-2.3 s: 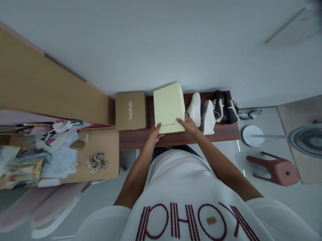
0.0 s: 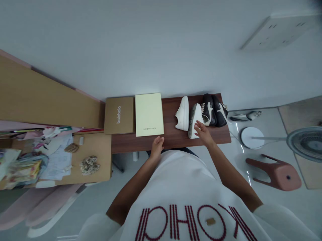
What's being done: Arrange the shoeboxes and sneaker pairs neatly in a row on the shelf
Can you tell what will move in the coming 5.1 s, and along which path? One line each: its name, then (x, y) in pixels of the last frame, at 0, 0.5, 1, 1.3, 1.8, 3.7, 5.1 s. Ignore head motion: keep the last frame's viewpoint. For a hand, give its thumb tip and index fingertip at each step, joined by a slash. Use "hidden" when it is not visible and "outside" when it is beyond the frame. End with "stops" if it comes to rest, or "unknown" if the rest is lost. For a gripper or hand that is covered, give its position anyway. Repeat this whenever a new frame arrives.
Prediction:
white sneaker: (183, 114) (183, 113) (183, 113) (177, 112) (172, 110) stops
white sneaker: (195, 120) (196, 121) (195, 120) (191, 115) (186, 109) (184, 112) (184, 112)
black sneaker with cream stripe: (208, 110) (208, 110) (208, 110) (208, 110) (208, 110) (205, 110) (201, 108)
black sneaker with cream stripe: (220, 111) (220, 111) (220, 111) (220, 111) (220, 111) hidden (213, 108)
left hand: (163, 137)/(160, 137) (184, 127)/(176, 122) (182, 128)/(180, 126) (181, 129)/(181, 127) (178, 126)/(178, 124) (206, 126)/(204, 124) (205, 120)/(205, 121)
right hand: (194, 125)/(195, 120) (200, 132)/(202, 128) (191, 136)/(195, 137) (189, 133)/(191, 134) (184, 125)/(184, 125) unknown

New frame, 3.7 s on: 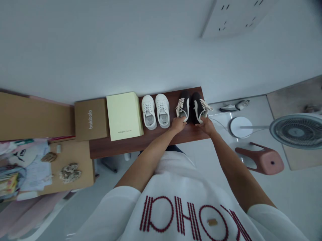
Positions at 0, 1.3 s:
left hand: (185, 124)/(184, 121) (184, 118)/(185, 118)

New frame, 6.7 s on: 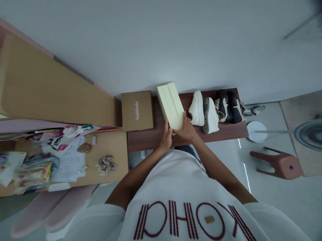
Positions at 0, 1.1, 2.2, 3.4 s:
pale yellow shoebox: (171, 106) (175, 112) stops
left hand: (169, 127)/(166, 118) (122, 119)/(128, 119) (128, 129)/(126, 126) (127, 126)/(122, 125)
right hand: (172, 127)/(184, 113) (151, 122)/(151, 120) unknown

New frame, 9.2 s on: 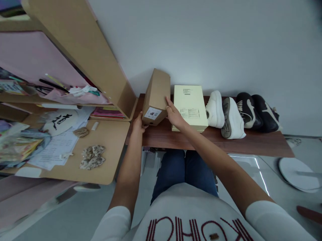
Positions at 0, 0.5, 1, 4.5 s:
brown balabala shoebox: (157, 97) (148, 101) (148, 105) (148, 104)
left hand: (142, 111)/(145, 113) (131, 109)/(126, 105) (134, 112)/(130, 109) (177, 119)/(173, 115)

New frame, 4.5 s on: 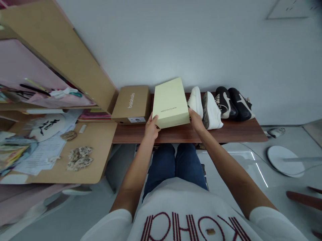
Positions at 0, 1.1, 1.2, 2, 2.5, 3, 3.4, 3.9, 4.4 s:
pale yellow shoebox: (171, 103) (164, 105) stops
white sneaker: (196, 102) (196, 102) (196, 102) (194, 103) (189, 104) (189, 105) (187, 102) stops
white sneaker: (212, 111) (212, 111) (212, 111) (210, 110) (210, 108) (203, 104) stops
left hand: (157, 115)/(155, 112) (151, 121)/(145, 119) (157, 121)/(147, 117) (196, 116)/(186, 110) (199, 115)/(194, 110) (195, 119)/(196, 115) (194, 116)/(195, 113) (201, 113)/(202, 107) (229, 118)/(223, 114)
right hand: (188, 110)/(184, 106) (182, 116)/(183, 111) (190, 113)/(190, 108) (210, 121)/(215, 117) (205, 124)/(211, 120) (202, 122)/(203, 117) (200, 120)/(201, 115) (216, 114)/(215, 108) (239, 115)/(243, 115)

